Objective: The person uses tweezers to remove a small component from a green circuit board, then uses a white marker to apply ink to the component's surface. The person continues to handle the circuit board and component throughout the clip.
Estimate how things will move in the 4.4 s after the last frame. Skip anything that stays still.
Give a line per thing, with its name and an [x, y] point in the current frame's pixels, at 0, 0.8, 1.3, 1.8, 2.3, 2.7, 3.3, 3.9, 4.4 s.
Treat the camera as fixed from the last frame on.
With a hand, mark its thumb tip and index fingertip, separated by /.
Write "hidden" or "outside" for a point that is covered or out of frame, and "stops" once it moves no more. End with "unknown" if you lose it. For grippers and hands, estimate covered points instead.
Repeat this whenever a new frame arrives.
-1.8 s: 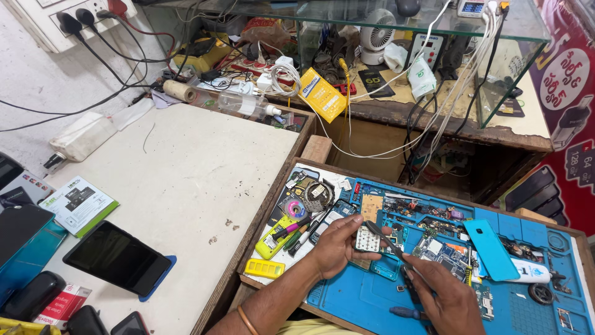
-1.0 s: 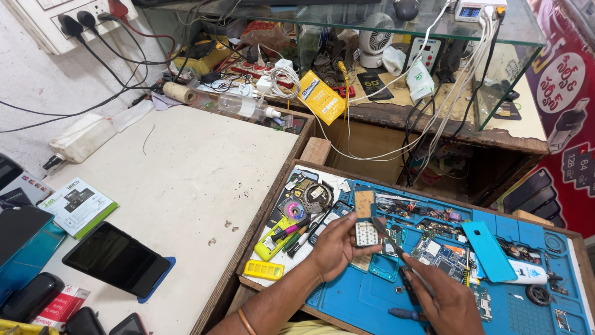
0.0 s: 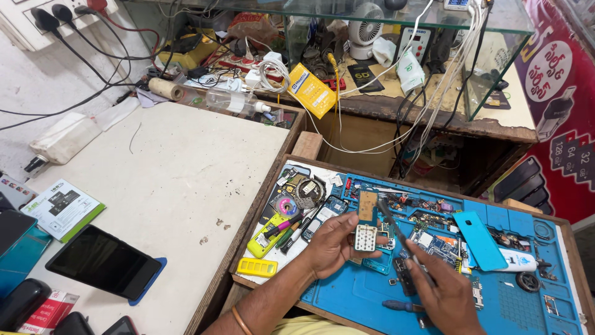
green phone circuit board with white keypad: [366, 222] [359, 213] [355, 209] [356, 213] [357, 216] [349, 214] [356, 212] stops
dark long-handled cleaning brush: [406, 242] [412, 242] [393, 248] [395, 248] [400, 244] [397, 250] [391, 251] [395, 247] [395, 246]
left hand: [352, 215]/[373, 217] [344, 206]/[365, 203] [340, 203]/[362, 202] [342, 207]/[363, 207] [344, 206]/[365, 212] [338, 204]/[353, 213] [344, 207]/[358, 215] [358, 221]/[362, 211] [359, 224]/[362, 213]
right hand: [410, 267]/[411, 242] [416, 265]/[417, 242] [399, 271]/[399, 245] [405, 274]/[401, 247] [408, 270]/[407, 243] [407, 274]/[404, 250] [400, 274]/[396, 252] [403, 272]/[401, 248] [405, 272]/[400, 248]

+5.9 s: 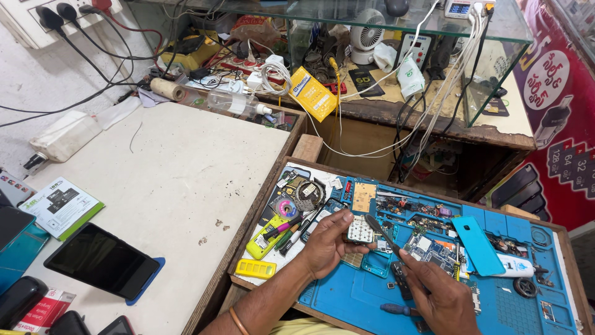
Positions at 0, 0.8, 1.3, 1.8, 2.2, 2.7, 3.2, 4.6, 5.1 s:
green phone circuit board with white keypad: [362, 213] [361, 214] [371, 227] [368, 228] [361, 216] [339, 203] [338, 215] [373, 258] [371, 249]
dark long-handled cleaning brush: [397, 249] [418, 244] [407, 249] [406, 250] [390, 262] [390, 262] [395, 253] [396, 259] [400, 254]
left hand: [348, 213]/[363, 218] [367, 231]/[367, 214] [359, 226]/[374, 221] [352, 217]/[376, 220] [345, 212]/[366, 217] [352, 227]/[350, 200] [355, 238]/[348, 206] [361, 265]/[384, 260] [366, 269]/[377, 249]
right hand: [406, 276]/[405, 249] [419, 266]/[428, 244] [413, 270]/[414, 249] [411, 272]/[413, 249] [397, 283]/[393, 260] [397, 280]/[395, 257] [404, 276]/[402, 256] [404, 280]/[401, 258] [406, 277]/[408, 255]

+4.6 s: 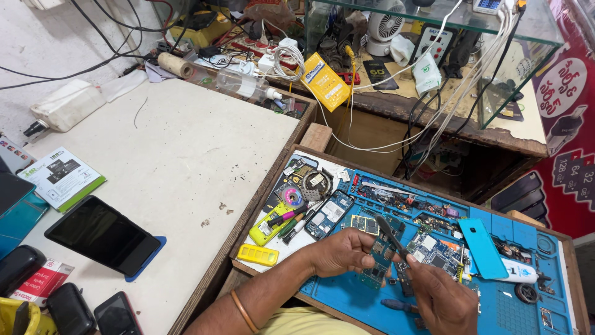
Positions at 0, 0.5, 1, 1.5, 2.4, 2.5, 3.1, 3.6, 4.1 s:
green phone circuit board with white keypad: [382, 253] [380, 245] [368, 217] [376, 235] [379, 238] [379, 239] [378, 242] [376, 252] [372, 236]
dark long-handled cleaning brush: [405, 256] [408, 251] [397, 255] [405, 252] [405, 253] [405, 253] [406, 252] [412, 253] [422, 248]
left hand: [371, 260]/[393, 256] [374, 264]/[386, 245] [369, 242]/[378, 218] [373, 254]/[387, 232] [373, 250]/[388, 239] [374, 248]/[390, 238] [365, 243]/[389, 243] [362, 239]/[386, 260] [356, 224]/[383, 246]
right hand: [411, 278]/[410, 256] [413, 275]/[416, 253] [405, 281]/[407, 258] [409, 276]/[415, 254] [409, 276]/[410, 253] [409, 276]/[411, 253] [410, 276]/[412, 253] [416, 276]/[420, 252] [424, 269]/[431, 247]

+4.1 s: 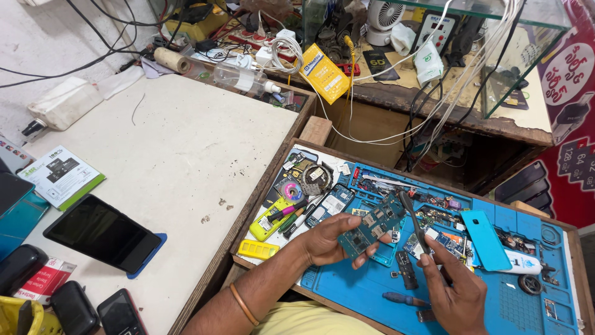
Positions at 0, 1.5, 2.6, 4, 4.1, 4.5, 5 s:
green phone circuit board with white keypad: [371, 227] [375, 223] [352, 190] [370, 209] [372, 211] [381, 227] [376, 215]
dark long-handled cleaning brush: [422, 238] [411, 242] [392, 252] [395, 249] [396, 246] [410, 240] [405, 239]
left hand: [355, 216]/[383, 238] [364, 219]/[389, 226] [350, 196]/[363, 180] [354, 200]/[383, 215] [356, 204]/[384, 217] [366, 218]/[392, 233] [368, 220]/[385, 220]
right hand: [424, 260]/[432, 237] [415, 264]/[418, 243] [397, 272]/[396, 246] [399, 273]/[399, 246] [401, 271]/[403, 245] [413, 263]/[417, 241] [411, 265]/[414, 243]

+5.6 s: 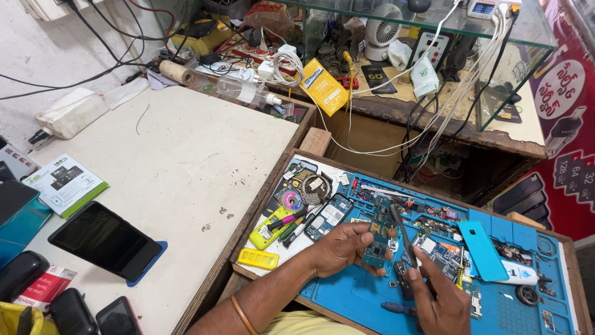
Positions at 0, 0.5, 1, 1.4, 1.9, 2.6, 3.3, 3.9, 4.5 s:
green phone circuit board with white keypad: [379, 234] [377, 231] [377, 232] [378, 234] [374, 235] [357, 203] [399, 262] stops
left hand: [367, 233]/[392, 234] [366, 231]/[390, 231] [368, 236]/[390, 234] [370, 239]/[391, 236] [374, 240]/[383, 227] [347, 205]/[367, 202] [391, 290]/[397, 246] [391, 275]/[391, 259] [391, 273]/[382, 268]
right hand: [414, 273]/[418, 249] [412, 273]/[415, 250] [409, 273]/[413, 250] [410, 276]/[413, 251] [409, 276]/[413, 253] [405, 280]/[403, 256] [408, 275]/[409, 268] [409, 277]/[407, 276] [406, 276]/[405, 276]

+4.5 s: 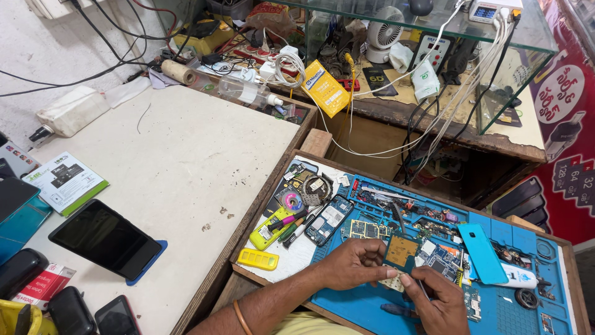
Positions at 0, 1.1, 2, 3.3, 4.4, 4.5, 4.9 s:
green phone circuit board with white keypad: [398, 263] [389, 254] [387, 253] [393, 257] [391, 255] [393, 255] [396, 257]
left hand: [392, 275]/[383, 270] [386, 263]/[383, 258] [389, 266]/[391, 253] [390, 269]/[390, 266] [389, 264]/[388, 265] [389, 262]/[389, 265] [391, 268]/[398, 264]
right hand: [406, 278]/[405, 279] [406, 280]/[400, 267] [396, 285]/[399, 269] [404, 277]/[403, 270] [405, 281]/[402, 272] [406, 280]/[402, 269] [406, 279]/[404, 273]

